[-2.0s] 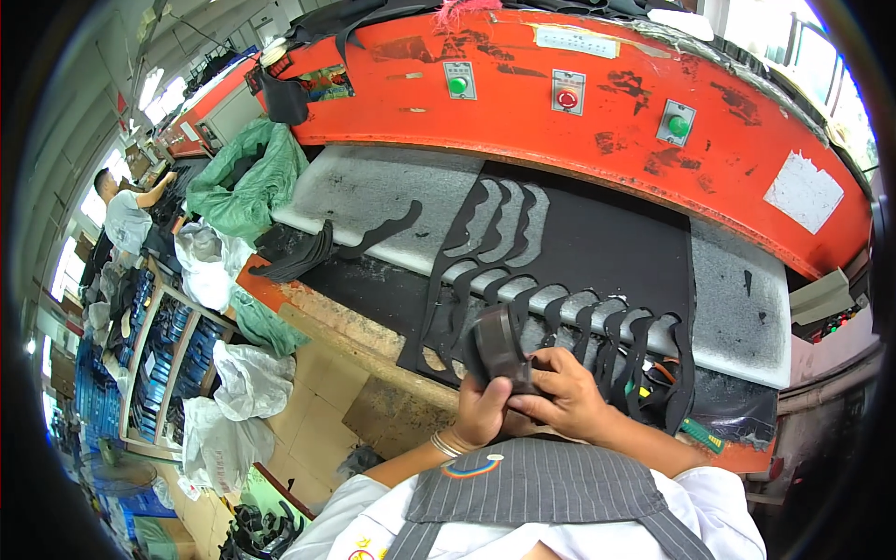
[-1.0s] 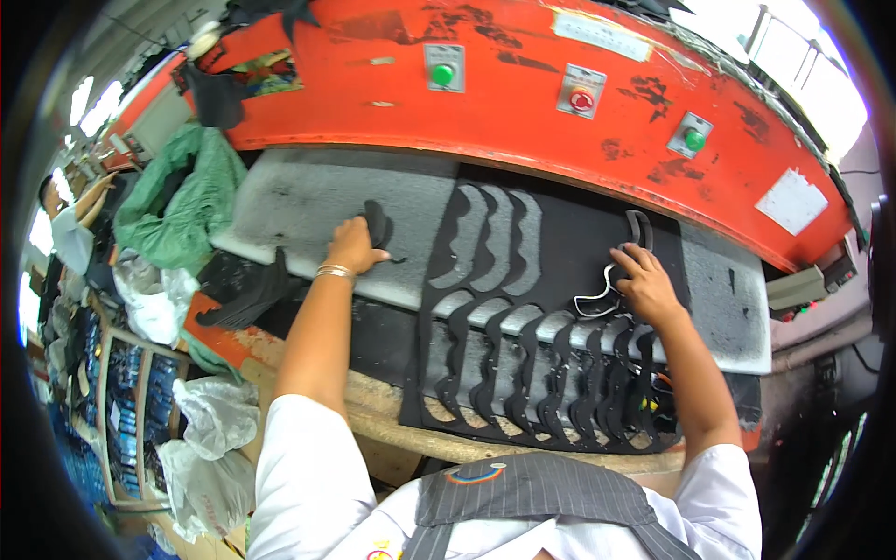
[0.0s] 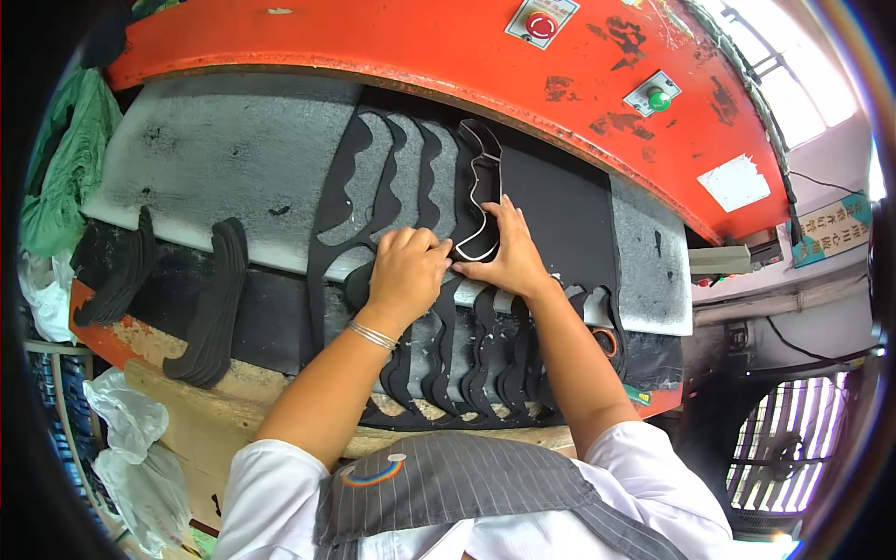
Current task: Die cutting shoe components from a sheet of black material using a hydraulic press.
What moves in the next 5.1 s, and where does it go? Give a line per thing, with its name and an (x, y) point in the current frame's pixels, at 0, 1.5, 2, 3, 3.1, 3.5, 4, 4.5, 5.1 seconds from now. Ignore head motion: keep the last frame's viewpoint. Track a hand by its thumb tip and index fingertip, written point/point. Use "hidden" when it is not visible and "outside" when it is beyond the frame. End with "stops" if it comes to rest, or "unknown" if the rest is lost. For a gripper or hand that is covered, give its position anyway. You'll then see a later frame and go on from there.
wavy steel cutting die: (480, 189) hidden hidden (521, 157) (564, 174) (548, 204) (603, 223) (615, 235) (598, 223)
black sheet with wavy cutouts: (469, 266) (469, 266) (486, 245) (471, 265) stops
sliding press table with grey cutting board: (413, 287) (413, 287) (438, 231) (422, 283) stops
wavy black cut piece: hidden hidden hidden (498, 204) (498, 204) (514, 197) (489, 177) (531, 172) (242, 252)
left hand: (447, 263)/(449, 244) (450, 415)/(422, 412) (456, 429)/(453, 408) (461, 277)/(458, 238) (453, 278)/(453, 242) (513, 226)/(498, 205) (497, 198)/(479, 189) (522, 215)/(504, 202) (228, 277)/(195, 248)
right hand: (461, 271)/(486, 207) (536, 382)/(545, 350) (496, 421)/(508, 402) (564, 196)/(566, 191) (598, 218)/(599, 214) (563, 264)/(575, 258) (572, 277)/(577, 269) (523, 243)/(514, 218) (554, 274)/(591, 252)

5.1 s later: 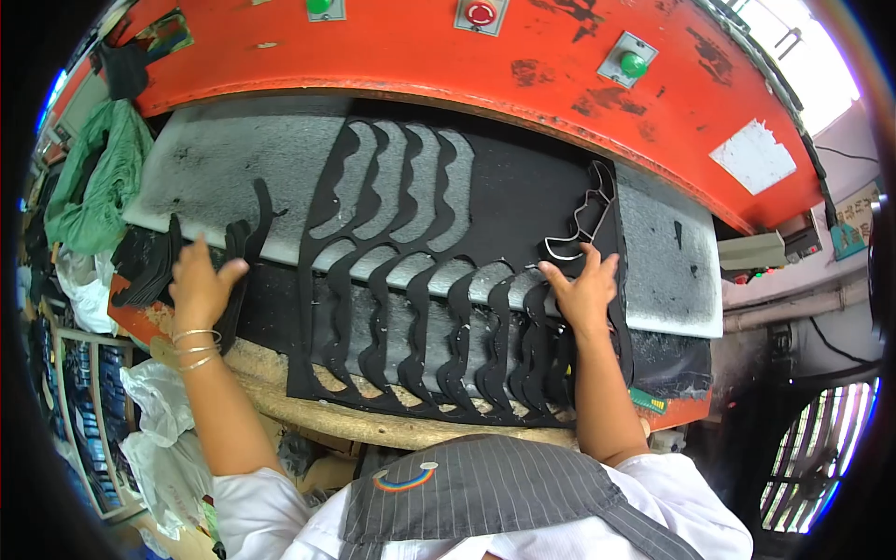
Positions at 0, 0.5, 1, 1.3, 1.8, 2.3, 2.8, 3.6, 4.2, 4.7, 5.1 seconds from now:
wavy steel cutting die: (588, 213) (510, 194) (500, 192) (500, 202) (480, 256) hidden hidden (534, 163) (640, 228) (631, 237) (631, 237)
black sheet with wavy cutouts: (462, 259) (462, 259) (462, 259) (463, 256) (454, 282) (454, 282) (476, 280) (476, 251) stops
sliding press table with grey cutting board: (427, 280) (427, 280) (427, 280) (432, 279) (390, 296) (390, 296) (418, 267) (449, 273) stops
wavy black cut piece: hidden hidden hidden hidden hidden hidden hidden (508, 209) (543, 195) (529, 154) (522, 157)
left hand: (235, 253)/(212, 231) (473, 261)/(471, 247) (468, 259)/(469, 249) (468, 259)/(469, 247) (207, 129)/(221, 133) (450, 441)/(451, 409) (457, 421)/(459, 398) (482, 279)/(460, 224) (514, 209)/(498, 194) (516, 204)/(494, 180) (507, 198)/(498, 170)
right hand: (543, 268)/(587, 247) (485, 267)/(514, 244) (484, 264)/(511, 247) (484, 263)/(508, 245) (702, 181)/(747, 170) (480, 436)/(493, 395) (506, 423)/(513, 398) (560, 189)/(560, 187) (671, 291)/(670, 290) (622, 297)/(625, 291) (616, 344)/(613, 331)

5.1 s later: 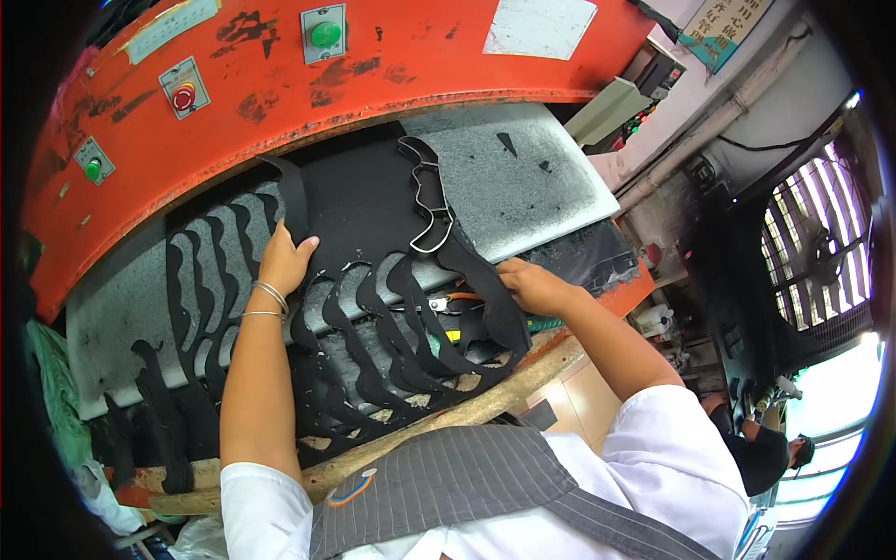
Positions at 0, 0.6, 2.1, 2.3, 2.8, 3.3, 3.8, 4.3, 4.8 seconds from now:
wavy steel cutting die: (427, 196) (427, 196) (427, 196) (427, 196) (430, 193) (412, 291) (389, 239) (316, 221) (321, 222)
orange-handled scissors: (455, 301) (621, 230) (350, 339) (414, 399) (416, 390) stops
wavy black cut piece: (291, 196) (289, 222) (282, 244) (161, 320) (171, 405) stops
wavy black cut piece: hidden hidden hidden hidden hidden (436, 286) (225, 424) stops
left hand: (311, 236)/(292, 215) (309, 240)/(308, 239) (266, 266)/(270, 281) (159, 357)/(157, 376) (288, 363)/(265, 327) (454, 323)/(439, 282) (150, 418)/(127, 452) (338, 293)/(326, 277) (334, 292)/(328, 279)
right hand: (505, 295)/(494, 285) (652, 235)/(646, 216) (347, 367)/(389, 351) (445, 425)/(445, 382) (444, 264)/(443, 248) (487, 328)/(468, 297) (436, 294)/(430, 292) (353, 288)/(340, 222) (354, 291)/(364, 258)

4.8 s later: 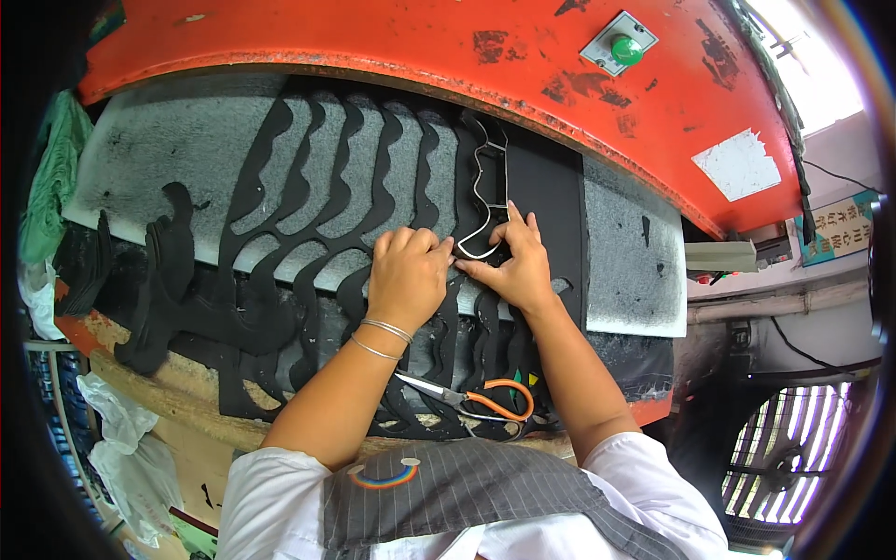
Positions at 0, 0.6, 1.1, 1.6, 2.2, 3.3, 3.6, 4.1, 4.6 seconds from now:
wavy steel cutting die: (487, 186) (480, 219) hidden hidden hidden (502, 169) (523, 135) (550, 177) (534, 179)
black sheet with wavy cutouts: (406, 252) (402, 257) (391, 282) (391, 282) (411, 290) (417, 247) stops
sliding press table with grey cutting board: (378, 280) (369, 280) (339, 282) (339, 282) (339, 297) (411, 271) stops
left hand: (449, 259)/(450, 242) (440, 256)/(436, 222) unknown
right hand: (464, 268)/(495, 244) (462, 277)/(503, 214) (649, 216)/(666, 218) (670, 356)/(661, 355) (466, 471)/(483, 449) (473, 253)/(484, 247) (540, 197)/(543, 191) (528, 256)/(536, 248) (498, 264)/(532, 245)

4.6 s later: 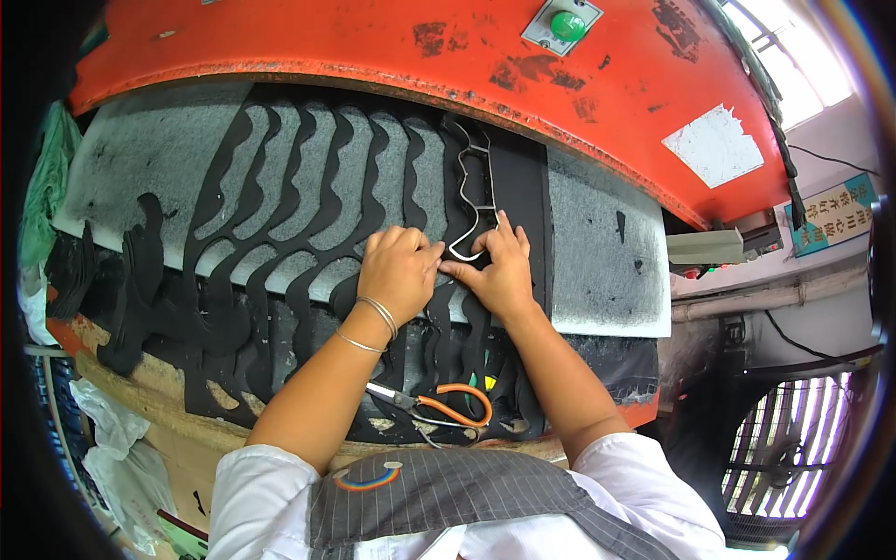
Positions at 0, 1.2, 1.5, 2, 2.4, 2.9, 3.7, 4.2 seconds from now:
wavy steel cutting die: (473, 186) hidden hidden hidden (467, 203) (504, 169) (584, 279) (601, 245)
black sheet with wavy cutouts: (371, 259) (371, 259) (371, 259) (382, 225) (369, 252) stops
sliding press table with grey cutting board: (357, 287) (357, 287) (357, 287) (362, 228) (351, 265) stops
wavy black cut piece: hidden hidden hidden hidden hidden (482, 225) (506, 212) (487, 197)
left hand: (435, 261)/(443, 247) (158, 138)/(156, 159) (388, 440)/(383, 406) (387, 431)/(382, 397) (432, 299)/(425, 264) (429, 293)/(425, 260) (470, 205)/(462, 201) (477, 212)/(458, 199)
right hand: (444, 271)/(480, 252) (521, 208)/(553, 195) (407, 435)/(413, 401) (420, 429)/(418, 398) (443, 267)/(447, 249) (533, 200)/(539, 199) (574, 338)/(586, 335) (554, 297)/(567, 286)

